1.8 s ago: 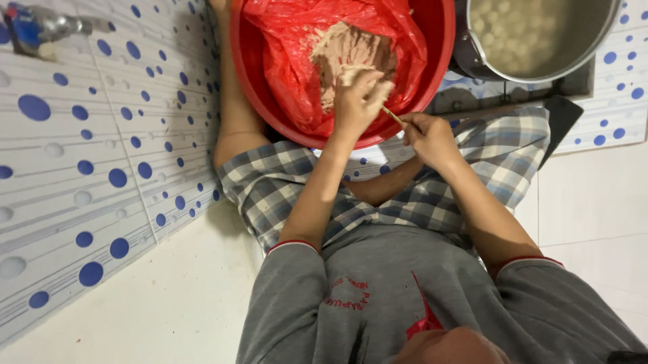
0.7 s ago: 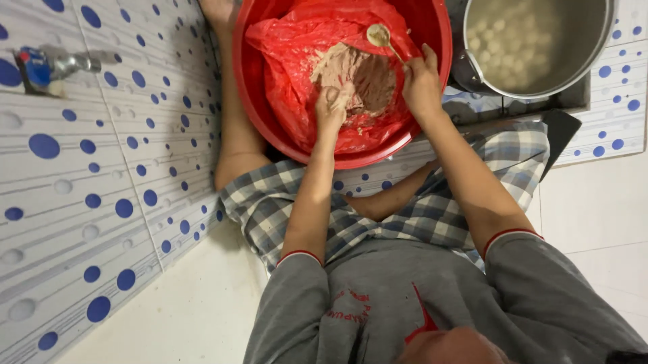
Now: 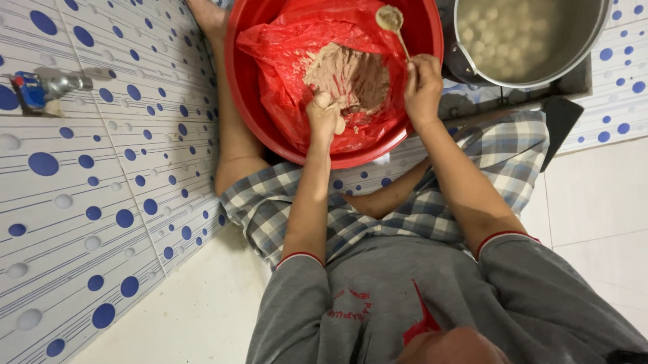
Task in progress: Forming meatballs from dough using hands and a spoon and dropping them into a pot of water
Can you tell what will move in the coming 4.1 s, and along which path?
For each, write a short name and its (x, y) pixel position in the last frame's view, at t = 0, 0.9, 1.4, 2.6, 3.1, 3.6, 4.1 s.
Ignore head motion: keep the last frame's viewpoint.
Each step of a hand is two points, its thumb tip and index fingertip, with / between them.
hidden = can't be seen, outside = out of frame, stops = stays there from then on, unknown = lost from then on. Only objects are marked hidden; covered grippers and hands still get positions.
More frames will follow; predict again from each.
gold spoon: (397, 32) (399, 33) (400, 37) (403, 46) (404, 46) (404, 45) (399, 47)
beige dough ball: (323, 100) (327, 86) (335, 88) (335, 88) (342, 87) (335, 87) (335, 88)
left hand: (342, 100)/(335, 104) (350, 92)/(345, 83) (356, 91)/(351, 70) (357, 95)/(351, 84) (359, 86)/(360, 76) (360, 92)/(353, 81) (360, 90)/(352, 72)

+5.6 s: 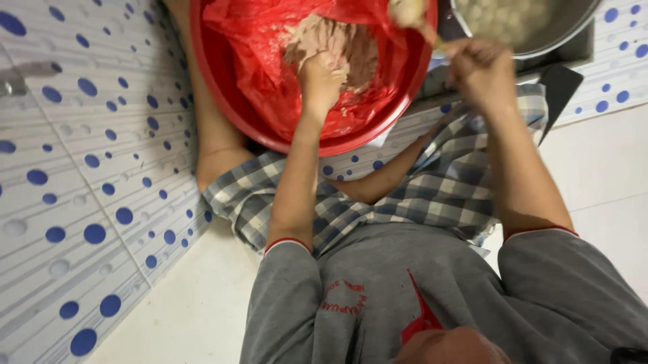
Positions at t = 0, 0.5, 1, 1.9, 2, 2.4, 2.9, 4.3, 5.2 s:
gold spoon: (425, 30) (419, 23) (408, 11) (340, 111) (325, 112) outside (359, 91) (356, 27) (357, 24)
left hand: (345, 63)/(330, 77) (336, 65)/(332, 66) (344, 69)/(339, 62) (346, 49)/(324, 63) (350, 49)/(332, 62) (324, 33)/(314, 28) (316, 38)/(313, 44) (326, 53)/(326, 54) (337, 68)/(324, 51)
right hand: (454, 54)/(442, 53) outside (453, 60)/(452, 55) (384, 61)/(404, 17) (384, 62)/(408, 15) outside (391, 98)/(383, 104) (382, 58)/(373, 43) (380, 55)/(376, 41)

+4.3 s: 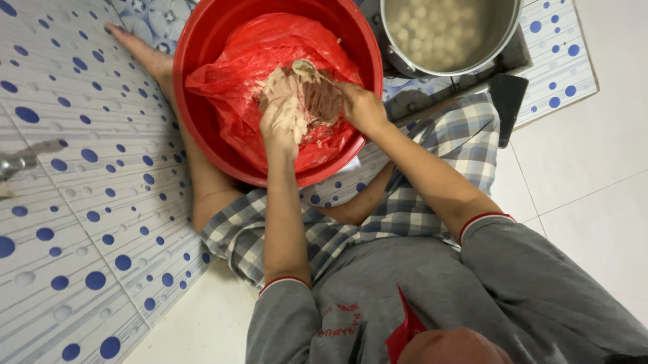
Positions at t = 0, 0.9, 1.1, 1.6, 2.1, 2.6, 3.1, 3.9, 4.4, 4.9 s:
gold spoon: (316, 74) (316, 71) (315, 71) (315, 73) (316, 72) (315, 72) (315, 72) (314, 72) (315, 62) (297, 97)
left hand: (291, 99)/(292, 100) (302, 109)/(288, 98) (304, 114)/(297, 104) (291, 109)/(279, 107) (308, 113)/(300, 109) (308, 108)/(295, 91) (311, 108)/(298, 116) (310, 109)/(305, 107) (308, 111)/(300, 93) (316, 107)/(310, 97)
right hand: (344, 95)/(333, 84) (342, 93)/(336, 82) (345, 94)/(336, 81) (339, 91)/(334, 82) (340, 90)/(335, 80) (340, 91)/(335, 81) (340, 91)/(335, 80) (340, 91)/(334, 81) (346, 82)/(337, 76) (354, 110)/(334, 102)

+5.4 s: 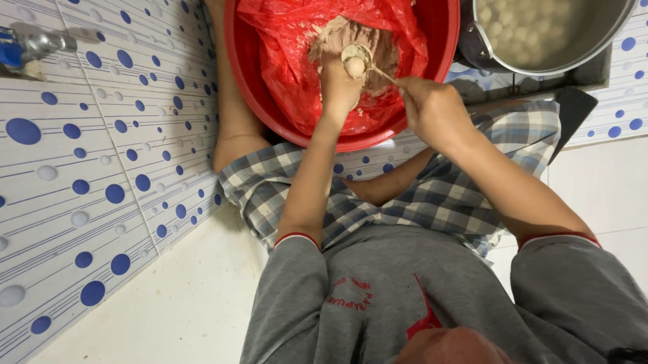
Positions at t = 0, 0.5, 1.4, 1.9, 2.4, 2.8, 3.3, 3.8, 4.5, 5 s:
gold spoon: (372, 67) (401, 78) (397, 87) (395, 93) (393, 106) (392, 109) (429, 56) (416, 58) stops
beige dough ball: (354, 67) (381, 65) hidden hidden hidden hidden hidden hidden hidden hidden
left hand: (359, 75)/(359, 71) (361, 77)/(357, 81) (360, 79)/(356, 79) (374, 60)/(356, 68) (397, 77)/(392, 67) (349, 63)/(355, 70) (354, 72)/(344, 77) (354, 62)/(357, 68) (386, 78)/(377, 64) (387, 81)/(380, 67)
right hand: (403, 93)/(395, 81) (431, 95)/(422, 94) outside (423, 118)/(416, 114) (415, 118)/(405, 119) (425, 129)/(416, 125) (444, 86)/(438, 79) (433, 87)/(428, 80) stops

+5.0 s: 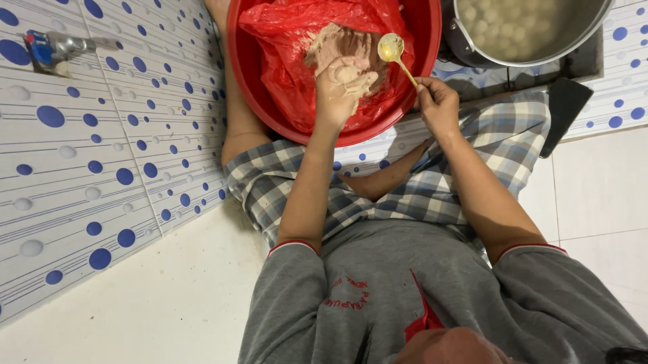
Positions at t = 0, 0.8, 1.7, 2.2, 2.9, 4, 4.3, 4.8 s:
gold spoon: (399, 61) (398, 62) (396, 62) (396, 62) (396, 62) (380, 58) (371, 64) (370, 84)
left hand: (370, 79)/(361, 66) (372, 74)/(366, 61) (349, 60)/(364, 75) (376, 85)/(367, 76) (378, 82)/(372, 62) (380, 83)/(374, 72) (379, 81)/(372, 66) (368, 87)/(364, 84)
right hand: (420, 85)/(411, 82) (419, 86)/(410, 82) (418, 86)/(410, 82) (418, 87)/(409, 83) (418, 86)/(409, 83) (419, 94)/(410, 81) (415, 99)/(405, 85) (397, 108)/(388, 101)

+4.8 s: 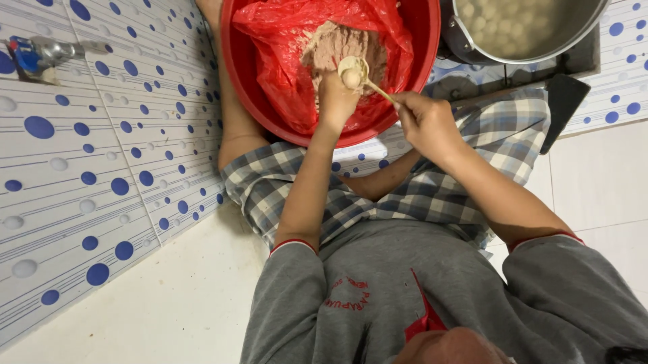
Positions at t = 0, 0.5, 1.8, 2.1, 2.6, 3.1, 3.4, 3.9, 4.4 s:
gold spoon: (369, 83) (408, 73) (414, 63) (381, 108) (383, 89) (386, 47) (391, 40) stops
beige dough ball: (350, 78) (391, 62) hidden hidden hidden hidden hidden hidden hidden
beige dough ball: hidden hidden hidden hidden hidden (331, 83) (344, 84) (344, 88) (349, 88)
left hand: (365, 85)/(360, 82) (364, 79)/(356, 80) (365, 67)/(351, 77) (368, 85)/(369, 66) (323, 71)/(318, 65) (351, 81)/(351, 80) (354, 70)/(360, 81) (368, 94)/(360, 88) (375, 90)/(368, 73)
right hand: (396, 107)/(387, 100) (446, 93)/(439, 89) (449, 83)/(439, 85) (413, 113)/(404, 116) (420, 105)/(410, 105) (413, 68)/(403, 64) (412, 64)/(405, 59) stops

